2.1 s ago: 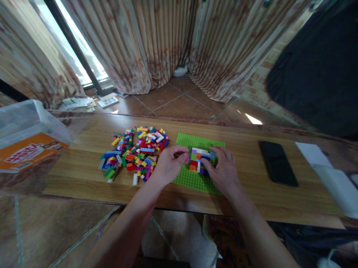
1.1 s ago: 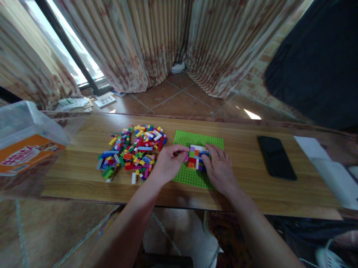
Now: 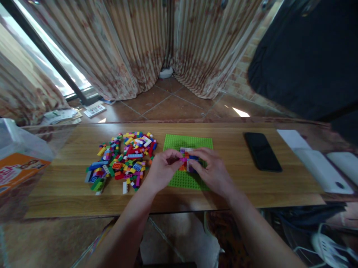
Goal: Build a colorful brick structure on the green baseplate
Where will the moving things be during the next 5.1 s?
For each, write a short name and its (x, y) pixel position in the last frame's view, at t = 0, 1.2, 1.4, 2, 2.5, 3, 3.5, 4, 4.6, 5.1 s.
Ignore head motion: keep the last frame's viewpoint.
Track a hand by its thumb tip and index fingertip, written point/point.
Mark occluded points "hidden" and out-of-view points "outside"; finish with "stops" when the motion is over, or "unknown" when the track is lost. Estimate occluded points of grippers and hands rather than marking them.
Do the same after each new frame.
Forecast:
small magenta brick: (184, 160) (204, 165) (203, 166) hidden hidden hidden (203, 165) stops
left hand: (186, 162)/(185, 161) (182, 162)/(183, 157) (183, 163)/(183, 157) (184, 164)/(183, 159) (183, 164)/(183, 159) (182, 164)/(182, 158) (180, 164)/(183, 158) (170, 154)/(176, 149) (114, 143)/(118, 139) (119, 144)/(121, 142)
right hand: (189, 160)/(186, 156) (204, 166)/(207, 170) (203, 167)/(205, 172) (200, 166)/(205, 173) (199, 167)/(204, 173) (204, 156)/(207, 168) (203, 152)/(204, 166) (205, 150)/(200, 153) (139, 173)/(135, 165) (135, 169)/(133, 168)

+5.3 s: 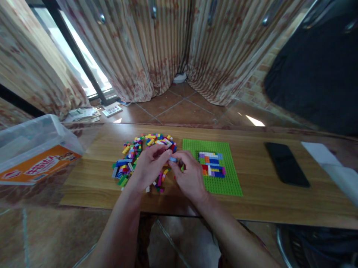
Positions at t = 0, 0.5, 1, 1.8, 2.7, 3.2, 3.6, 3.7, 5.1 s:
short light blue brick: (173, 159) (200, 162) (224, 166) (224, 169) (216, 172) (220, 171) stops
left hand: (172, 152)/(172, 150) (202, 165)/(200, 158) (212, 169)/(214, 173) (222, 184)/(223, 185) (221, 183)/(224, 185) (172, 139)/(171, 138) (143, 136)/(144, 136) (143, 137)/(143, 137) (194, 166)/(192, 168)
right hand: (171, 161)/(168, 161) (201, 165)/(197, 162) (226, 169)/(223, 166) (226, 163)/(228, 166) (218, 167)/(224, 170) (233, 154)/(230, 163) (207, 164)/(206, 170) (191, 171)/(190, 175) (192, 172)/(189, 164)

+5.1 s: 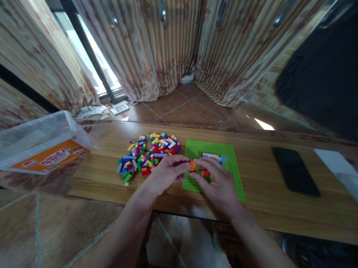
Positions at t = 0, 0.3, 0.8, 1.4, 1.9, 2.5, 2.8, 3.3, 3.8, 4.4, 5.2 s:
orange brick: (193, 165) (213, 163) (217, 173) stops
left hand: (196, 166)/(194, 168) (202, 166)/(201, 170) (204, 171)/(205, 173) (205, 173)/(206, 176) (205, 173)/(206, 177) (205, 173)/(205, 178) (205, 174)/(205, 178) (205, 175)/(205, 178) (204, 175)/(205, 178) (204, 174)/(204, 178) (201, 172)/(201, 177)
right hand: (193, 172)/(191, 164) (213, 169)/(210, 163) (219, 175)/(216, 171) (218, 175)/(215, 172) (218, 175)/(216, 170) (234, 162)/(231, 162) (222, 164)/(229, 154) (216, 166)/(223, 154) (216, 167)/(221, 154) (218, 165)/(221, 155) (219, 164)/(218, 157)

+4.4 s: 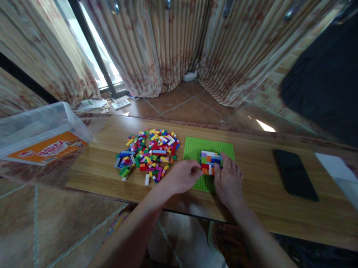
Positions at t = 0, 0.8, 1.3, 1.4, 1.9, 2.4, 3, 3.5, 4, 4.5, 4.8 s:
left hand: (202, 173)/(202, 177) (199, 171)/(199, 175) (199, 170)/(199, 174) (199, 170)/(200, 173) (198, 170)/(199, 173) (206, 172)/(212, 172) (205, 171)/(210, 168) (206, 171)/(210, 173) (207, 171)/(211, 173) (169, 138)/(173, 140) (162, 136)/(167, 139)
right hand: (217, 164)/(220, 154) (218, 164)/(217, 156) (216, 164)/(217, 155) (216, 164)/(217, 155) (217, 164)/(216, 155) (216, 168)/(218, 154) (215, 167)/(217, 153) (214, 167)/(217, 153) (213, 167)/(216, 154) (215, 163)/(213, 155) (193, 170)/(189, 165)

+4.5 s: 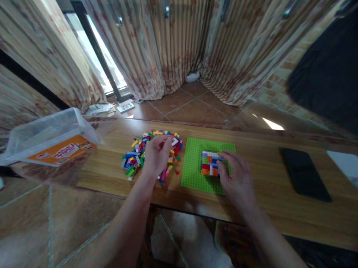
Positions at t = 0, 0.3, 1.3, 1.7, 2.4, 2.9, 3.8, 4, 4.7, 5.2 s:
long thin light blue brick: (166, 151) (166, 151) (167, 152) (186, 157) (218, 161) (197, 166) (175, 182) stops
left hand: (172, 138)/(176, 140) (166, 136)/(170, 140) (161, 153)/(165, 151) (182, 159)/(185, 161) (194, 162)/(198, 163) (184, 151)/(189, 150) (164, 143)/(169, 144) (167, 146)/(172, 146) (192, 157)/(192, 161) (202, 151)/(201, 155)
right hand: (219, 163)/(217, 155) (197, 169)/(193, 165) (179, 176)/(176, 174) (194, 169)/(194, 161) (227, 161)/(225, 161) (204, 170)/(202, 171) (176, 170)/(173, 166) (174, 169)/(171, 169) (191, 160)/(190, 161) (224, 161)/(220, 161)

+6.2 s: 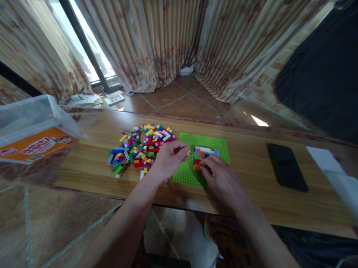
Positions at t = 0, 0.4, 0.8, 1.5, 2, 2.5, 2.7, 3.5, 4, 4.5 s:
tiny yellow brick: (189, 152) (189, 153) (188, 153) (187, 153) hidden hidden hidden (168, 158) (168, 162) (167, 163)
left hand: (192, 149)/(192, 153) (191, 150)/(190, 156) (190, 150)/(190, 155) (188, 150)/(189, 154) (166, 144)/(168, 144) (158, 156)/(161, 156) (152, 159)/(156, 160) (166, 161)/(170, 165) (165, 159)/(166, 164) (165, 159)/(168, 163)
right hand: (201, 166)/(199, 170) (201, 166)/(199, 170) (206, 163)/(203, 166) (203, 163)/(203, 166) (202, 157)/(200, 160) (154, 184)/(152, 182) (154, 185)/(155, 183) (172, 160)/(170, 161) (169, 164)/(168, 166) (169, 166)/(168, 168)

